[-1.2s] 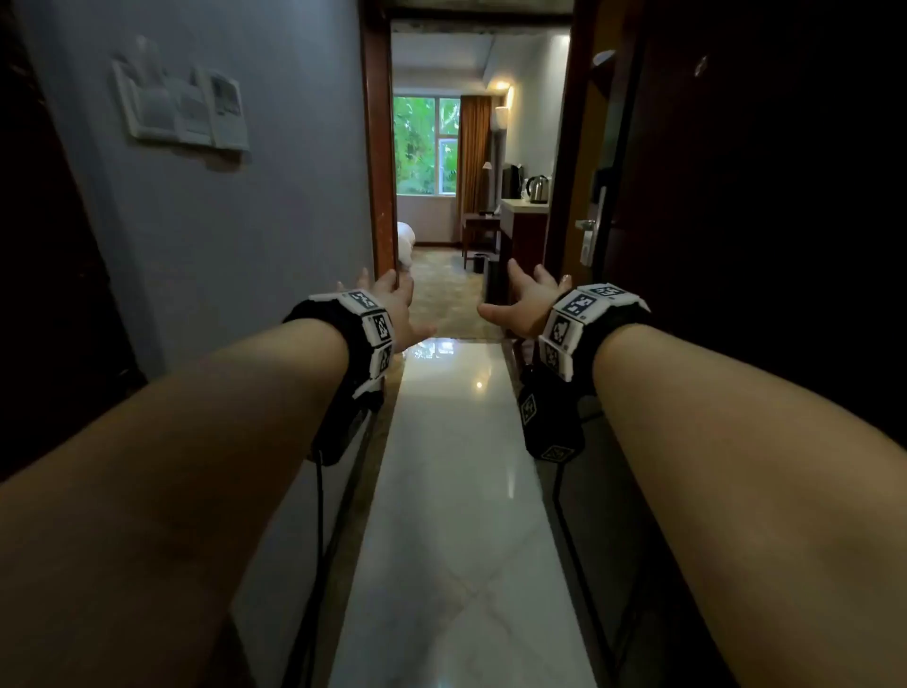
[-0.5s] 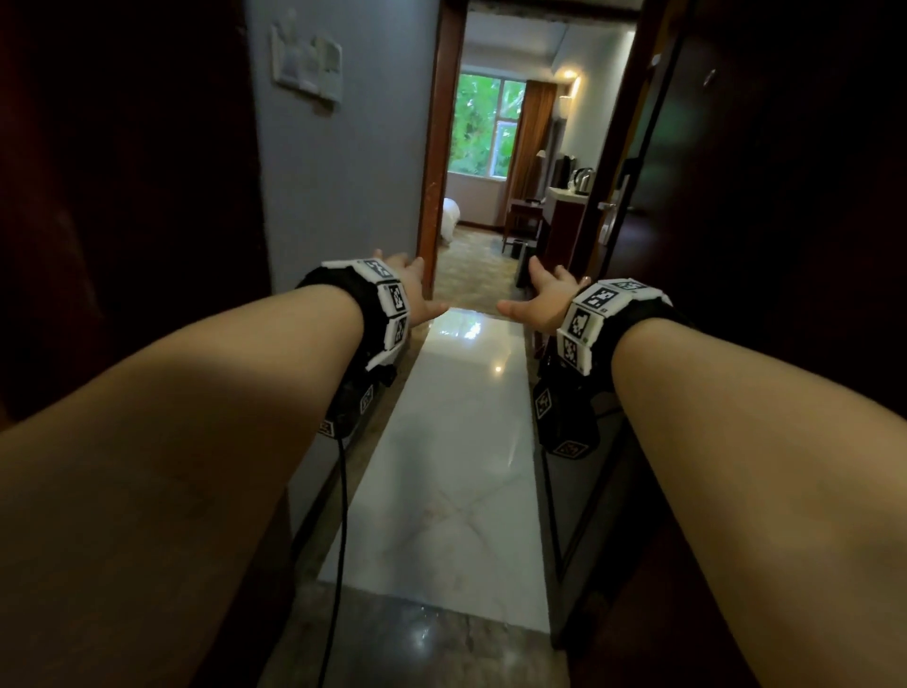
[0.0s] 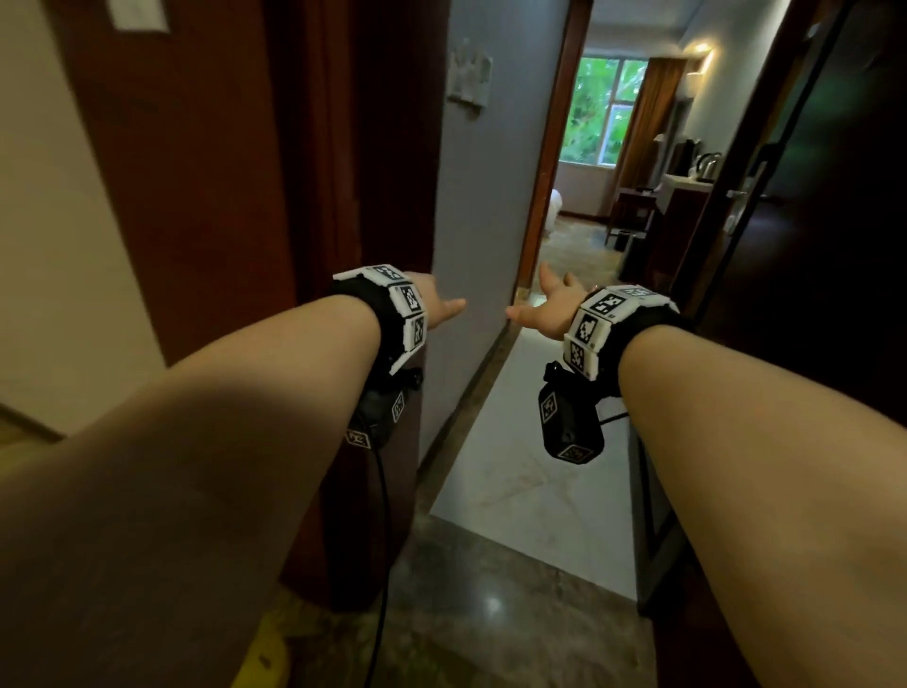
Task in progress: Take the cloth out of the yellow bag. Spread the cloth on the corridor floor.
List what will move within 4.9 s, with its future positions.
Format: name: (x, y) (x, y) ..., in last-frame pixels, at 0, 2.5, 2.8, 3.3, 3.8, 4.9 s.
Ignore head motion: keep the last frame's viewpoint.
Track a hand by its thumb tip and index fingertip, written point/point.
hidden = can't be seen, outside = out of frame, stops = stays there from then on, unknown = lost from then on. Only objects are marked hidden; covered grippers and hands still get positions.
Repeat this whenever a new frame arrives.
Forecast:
brown striped cloth: hidden hidden hidden (220, 629) (199, 541) (237, 522)
yellow bag: (262, 657) (270, 678) (271, 679) outside (232, 662) (232, 662)
left hand: (463, 301)/(428, 278) (200, 597)/(211, 590) (204, 598)/(212, 594) (183, 604)/(188, 602) (160, 540)/(180, 525) (233, 498)/(242, 497)
right hand: (506, 309)/(545, 262) (215, 652)/(227, 651) (224, 659)/(234, 655) (221, 636)/(242, 613) (211, 525)/(215, 532) (268, 476)/(265, 485)

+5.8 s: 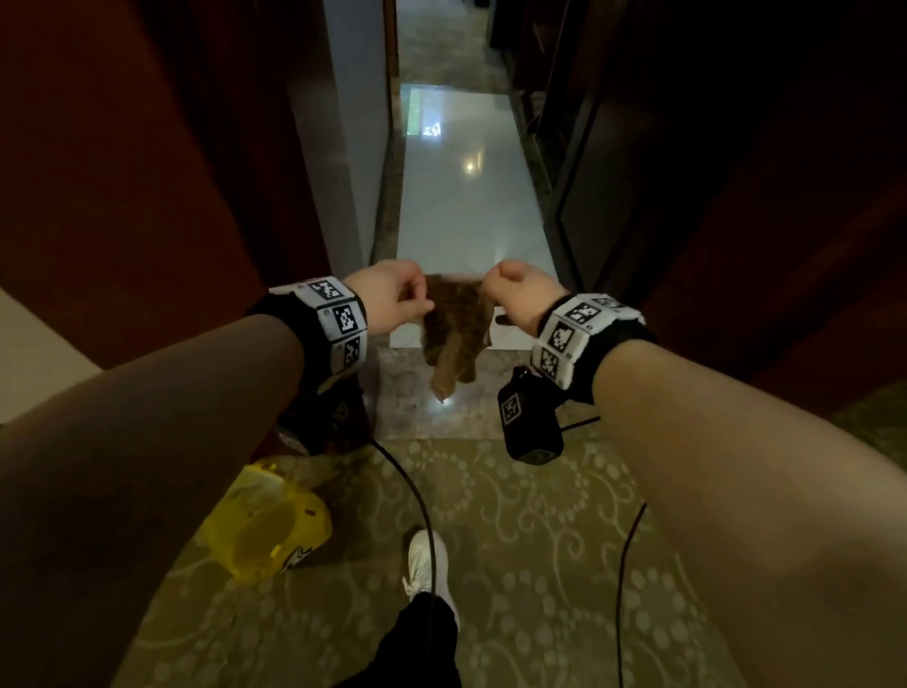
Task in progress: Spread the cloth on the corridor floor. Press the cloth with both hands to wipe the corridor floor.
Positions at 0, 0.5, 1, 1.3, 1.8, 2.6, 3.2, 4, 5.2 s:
brown striped cloth: (456, 329) (515, 254) (532, 183) (522, 161) (480, 140) (438, 277) (430, 335) (421, 301) (415, 278)
left hand: (434, 298)/(421, 291) (496, 245)/(488, 247) (514, 185)/(495, 172) (486, 152)/(481, 143) (437, 125)/(435, 127) (406, 272)/(406, 276) (426, 342)/(418, 325) (423, 315)/(407, 299) (416, 295)/(406, 268)
right hand: (479, 279)/(480, 291) (524, 191)/(528, 192) (559, 132)/(566, 131) (562, 103)/(553, 107) (511, 104)/(506, 109) (460, 267)/(460, 272) (439, 339)/(428, 326) (425, 305)/(417, 288) (414, 287)/(412, 269)

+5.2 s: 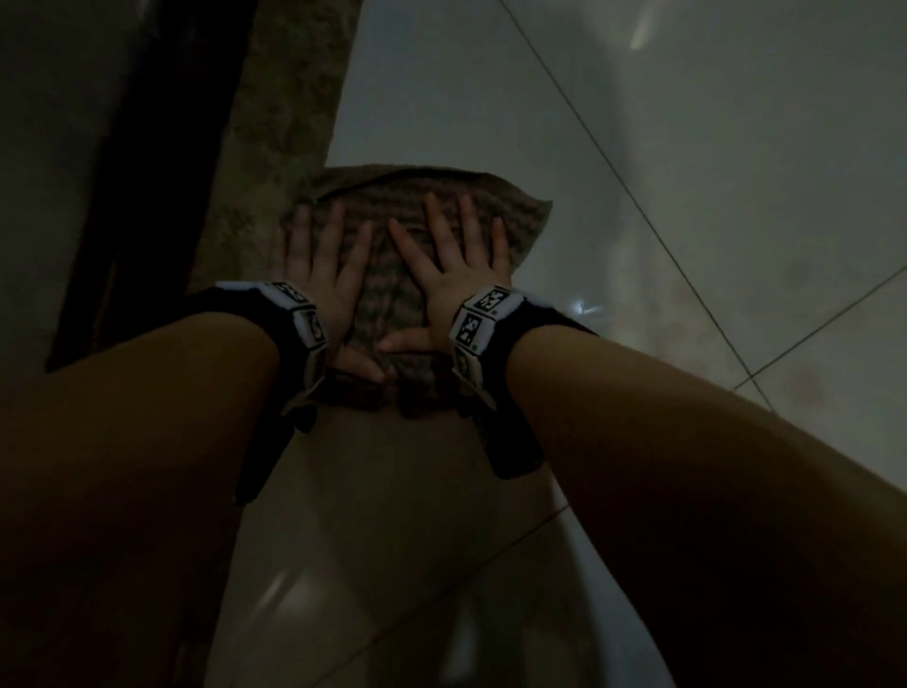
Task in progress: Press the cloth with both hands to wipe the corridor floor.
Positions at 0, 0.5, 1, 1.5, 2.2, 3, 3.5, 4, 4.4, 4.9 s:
brown striped cloth: (397, 284) (417, 401) (440, 515) (466, 637) (489, 646) (579, 423) (643, 321) (652, 306) (649, 344) (622, 495)
left hand: (386, 372)/(359, 218) (415, 497)/(393, 332) (435, 613)/(422, 456) outside/(448, 573) outside/(482, 565) (569, 507)/(563, 349) (641, 409)/(625, 253) (643, 386)/(638, 238) (631, 453)/(629, 295) (611, 608)/(606, 451)
right hand: (380, 345)/(392, 219) (414, 481)/(417, 345) (430, 606)/(441, 470) outside/(478, 590) outside/(512, 602) (567, 496)/(588, 368) (627, 381)/(650, 259) (632, 366)/(658, 244) (620, 428)/(654, 312) (594, 593)/(625, 464)

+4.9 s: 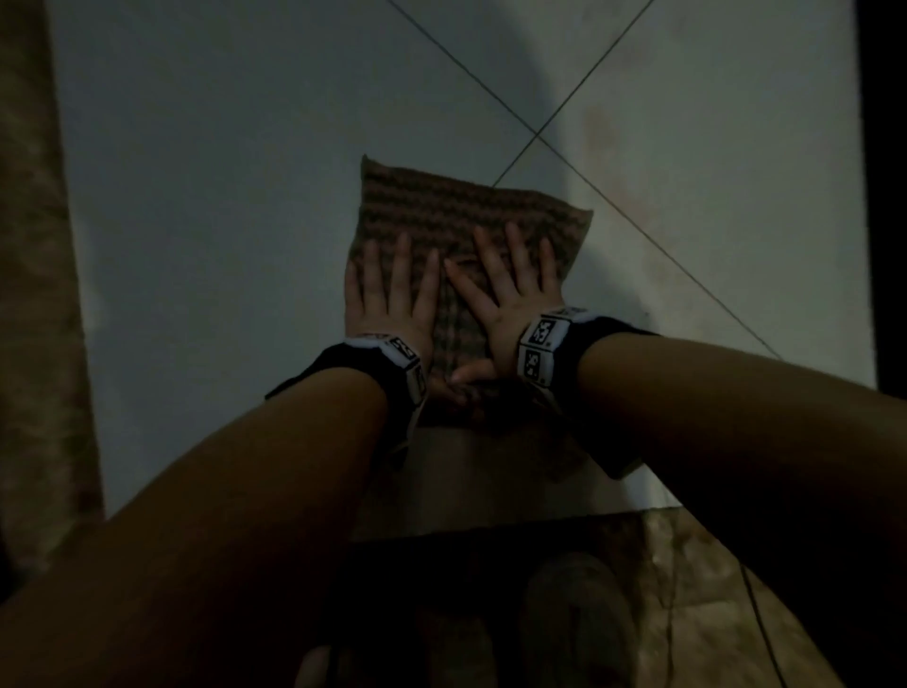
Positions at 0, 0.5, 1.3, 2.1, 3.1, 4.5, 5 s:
brown striped cloth: (451, 284) (459, 412) (533, 435) (526, 281) (530, 96) (628, 408) (623, 430)
left hand: (470, 388)/(428, 250) (479, 506)/(432, 375) (506, 499)/(496, 365) (525, 341)/(489, 209) (559, 165)/(500, 43) (586, 434)/(609, 355) (594, 471)/(613, 355)
right hand: (448, 377)/(448, 255) (462, 500)/(450, 380) (554, 503)/(548, 370) (517, 315)/(528, 192) (525, 131)/(523, 1) (617, 481)/(661, 369) (612, 475)/(649, 382)

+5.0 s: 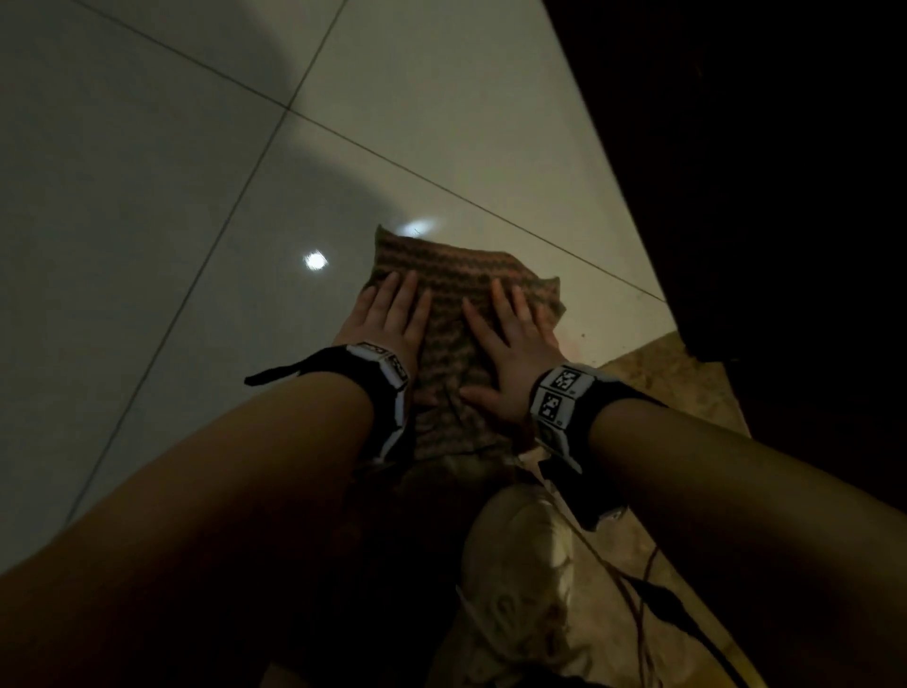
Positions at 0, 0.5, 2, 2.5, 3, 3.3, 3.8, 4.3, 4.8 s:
brown striped cloth: (453, 348) (484, 366) (452, 175) (377, 67) (344, 71) (313, 69) (163, 101) (41, 98) (34, 121)
left hand: (439, 393)/(425, 285) (465, 408)/(462, 316) (461, 220)/(423, 114) (413, 127)/(328, 26) (376, 139)/(300, 29) (243, 230)/(101, 111) (237, 237)/(122, 128) (181, 244)/(56, 164) (174, 241)/(64, 166)
right hand: (456, 391)/(462, 299) (482, 419)/(496, 322) (439, 145)/(471, 92) (350, 39)/outside (321, 47)/outside (280, 28)/outside (103, 84)/outside outside (20, 130)/outside

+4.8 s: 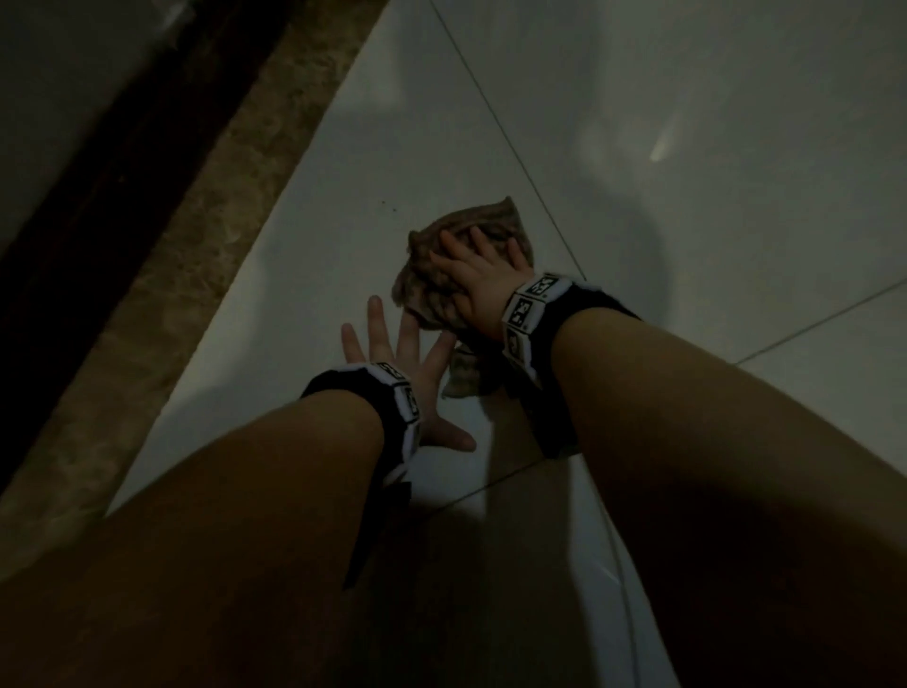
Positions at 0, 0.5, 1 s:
brown striped cloth: (461, 287) (490, 359) (461, 383)
left hand: (475, 440)/(448, 319) (408, 441)/(418, 332) (359, 471)/(341, 354)
right hand: (449, 292)/(426, 248) (540, 322)/(522, 302) (461, 431)/(480, 340)

